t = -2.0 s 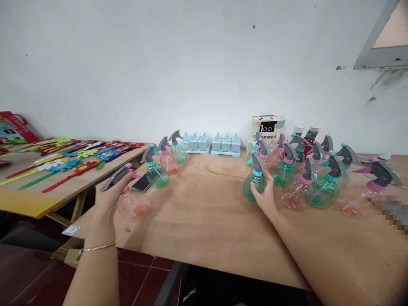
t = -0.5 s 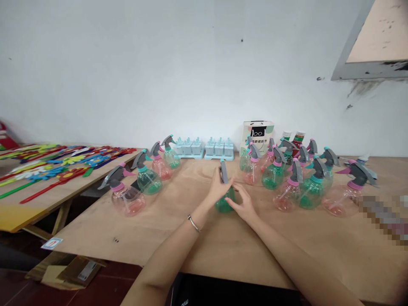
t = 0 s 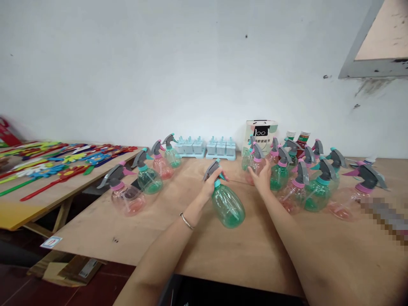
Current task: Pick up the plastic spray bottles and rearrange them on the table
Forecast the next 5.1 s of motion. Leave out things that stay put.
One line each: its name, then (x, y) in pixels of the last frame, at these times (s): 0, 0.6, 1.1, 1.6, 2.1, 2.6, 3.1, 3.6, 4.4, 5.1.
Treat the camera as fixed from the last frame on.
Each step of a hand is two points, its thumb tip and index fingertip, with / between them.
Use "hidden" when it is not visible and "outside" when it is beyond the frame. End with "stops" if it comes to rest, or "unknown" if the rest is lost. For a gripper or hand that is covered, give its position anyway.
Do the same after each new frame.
green spray bottle with teal collar: (226, 201) (216, 207) (215, 200) (217, 199) (200, 184) (188, 176) (188, 164) (188, 154) stops
pink spray bottle: (256, 167) (241, 172) (237, 176) (238, 176) (238, 176) (238, 176) (239, 175) (238, 175) (217, 184) (220, 197)
pale green spray bottle with teal collar: (247, 156) (247, 156) (247, 156) (247, 156) (247, 156) (247, 156) (247, 156) (247, 156) (250, 156) (244, 178)
left hand: (224, 166)/(226, 174) (221, 170)/(226, 177) (212, 165)/(217, 169) (218, 168)/(222, 171) (212, 167)/(210, 163) (194, 174)/(184, 166) unknown
right hand: (249, 167)/(264, 158) (235, 180)/(245, 167) (234, 182)/(243, 168) (234, 182)/(243, 168) (234, 182)/(243, 168) (234, 182)/(243, 168) (233, 182)/(243, 168) (232, 183)/(241, 169) (247, 155)/(262, 151) (241, 184)/(250, 172)

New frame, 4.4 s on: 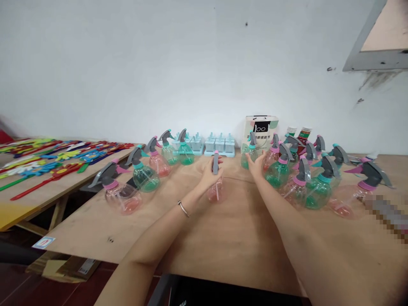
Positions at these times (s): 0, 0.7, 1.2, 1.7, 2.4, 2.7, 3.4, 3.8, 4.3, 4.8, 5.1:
pink spray bottle: (215, 183) (217, 199) (216, 202) (215, 195) (214, 195) (209, 187) (179, 167) (174, 164) stops
pale green spray bottle with teal collar: (250, 154) (244, 176) (244, 178) (244, 178) (244, 178) (244, 178) (244, 178) (244, 178) (241, 181) (227, 189) (225, 192)
left hand: (223, 170)/(222, 160) (230, 160)/(234, 167) (231, 164)/(229, 173) (226, 160)/(224, 172) (230, 163)/(227, 170) (221, 157)/(221, 163) (181, 156)/(177, 155) (183, 158)/(170, 152) (225, 172)/(212, 153) (231, 174)/(224, 159) (228, 172)/(227, 163)
right hand: (246, 153)/(262, 149) (241, 182)/(250, 169) (240, 183)/(250, 169) (240, 183)/(250, 170) (240, 183)/(249, 170) (241, 183)/(249, 170) (240, 183)/(250, 170) (241, 183)/(249, 170) (238, 187)/(246, 171) (276, 192)/(287, 177) (289, 175)/(316, 168)

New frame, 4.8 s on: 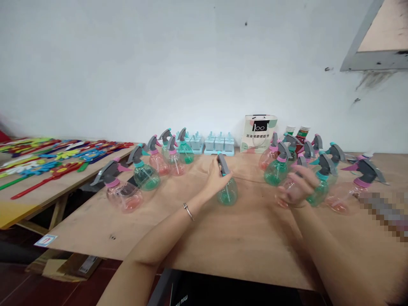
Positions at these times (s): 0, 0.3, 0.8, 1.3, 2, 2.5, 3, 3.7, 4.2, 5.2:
pale green spray bottle with teal collar: (226, 186) (225, 189) (224, 194) (222, 195) (222, 195) (221, 196) (208, 190) (160, 177) (162, 174) (162, 174)
pink spray bottle: (289, 190) (291, 187) (254, 182) (254, 180) (253, 181) (252, 182) (252, 182) (249, 182) (248, 184) (228, 189)
left hand: (231, 172)/(223, 157) (227, 170)/(226, 161) (231, 159)/(232, 161) (231, 158)/(233, 167) (227, 159)/(226, 170) (231, 161)/(232, 169) (222, 162)/(223, 164) (166, 155)/(155, 149) unknown
right hand: (274, 189)/(285, 174) (287, 173)/(313, 165) (245, 184)/(259, 172) (245, 185)/(256, 173) (245, 186)/(255, 173) (245, 186)/(255, 173) (245, 186)/(255, 173) (244, 187)/(253, 174) (241, 191)/(251, 175) (265, 175)/(285, 163)

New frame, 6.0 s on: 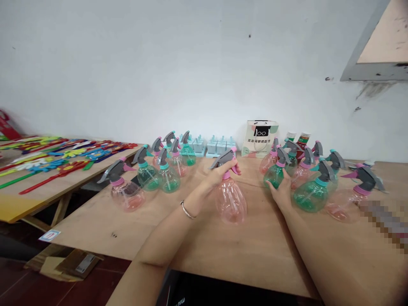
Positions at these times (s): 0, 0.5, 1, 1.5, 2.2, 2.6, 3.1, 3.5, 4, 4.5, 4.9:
pink spray bottle: (230, 196) (229, 195) (227, 193) (203, 196) (151, 192) stops
green spray bottle with pink collar: (275, 174) (274, 174) (275, 174) (276, 174) (268, 176) (258, 178) (234, 185) (227, 190) (223, 199) (228, 197) (228, 198)
pink spray bottle: (269, 160) (269, 160) (269, 160) (269, 160) (269, 160) (269, 160) (269, 160) (271, 160) (262, 169) (261, 173) (260, 173)
left hand: (237, 159)/(237, 169) (239, 160)/(239, 166) (242, 166)/(241, 166) (212, 163)/(211, 169) (149, 168)/(143, 167) unknown
right hand: (267, 180)/(283, 168) (267, 180)/(283, 168) (267, 180)/(283, 167) (267, 181)/(283, 168) (262, 184)/(275, 169) (252, 187)/(265, 171) (234, 200)/(241, 181) (261, 164)/(276, 161) (257, 177)/(270, 170) (256, 185)/(266, 175) (256, 185)/(266, 175)

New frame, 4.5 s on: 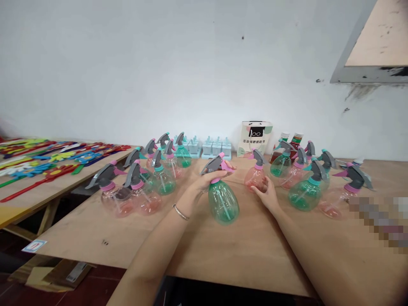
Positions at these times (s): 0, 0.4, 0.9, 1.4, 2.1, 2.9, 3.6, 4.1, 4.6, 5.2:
green spray bottle with pink collar: (222, 199) (222, 200) (218, 203) (218, 203) (202, 185) (200, 157) (198, 153) stops
pink spray bottle: (256, 174) (255, 174) (254, 174) (253, 175) (253, 176) (252, 178) (246, 180) (232, 190) (228, 193) (223, 205)
green spray bottle with teal collar: (307, 191) (307, 191) (307, 191) (307, 191) (307, 191) (307, 191) (307, 191) (307, 191) (281, 190) (255, 189)
left hand: (227, 171)/(228, 169) (221, 171)/(222, 170) (212, 169)/(213, 175) (211, 167)/(215, 175) (210, 164)/(209, 164) (207, 158)/(193, 152) (206, 159)/(200, 155) (236, 179)/(229, 164) (232, 170)/(231, 168) (237, 170)/(235, 178)
right hand: (252, 185)/(262, 175) (251, 185)/(261, 175) (251, 186)/(261, 176) (251, 187)/(261, 175) (250, 187)/(260, 176) (248, 188)/(257, 177) (242, 192)/(251, 179) (251, 195)/(253, 179) unknown

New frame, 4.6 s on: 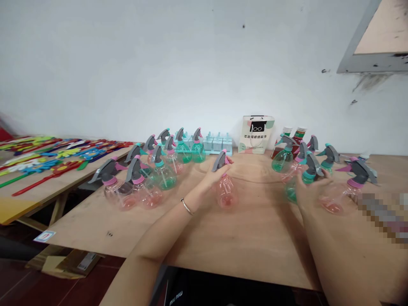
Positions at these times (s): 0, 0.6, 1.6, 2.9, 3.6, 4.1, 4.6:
pink spray bottle: (226, 188) (219, 198) (219, 190) (190, 164) (191, 159) stops
green spray bottle with teal collar: (282, 186) (255, 185) (256, 184) (256, 184) (255, 185) (239, 187) (223, 196)
left hand: (231, 166)/(231, 163) (236, 165)/(233, 172) (226, 158)/(225, 167) (198, 157)/(188, 149) (199, 161)/(185, 152) (254, 180)/(233, 156) (229, 179)/(227, 166)

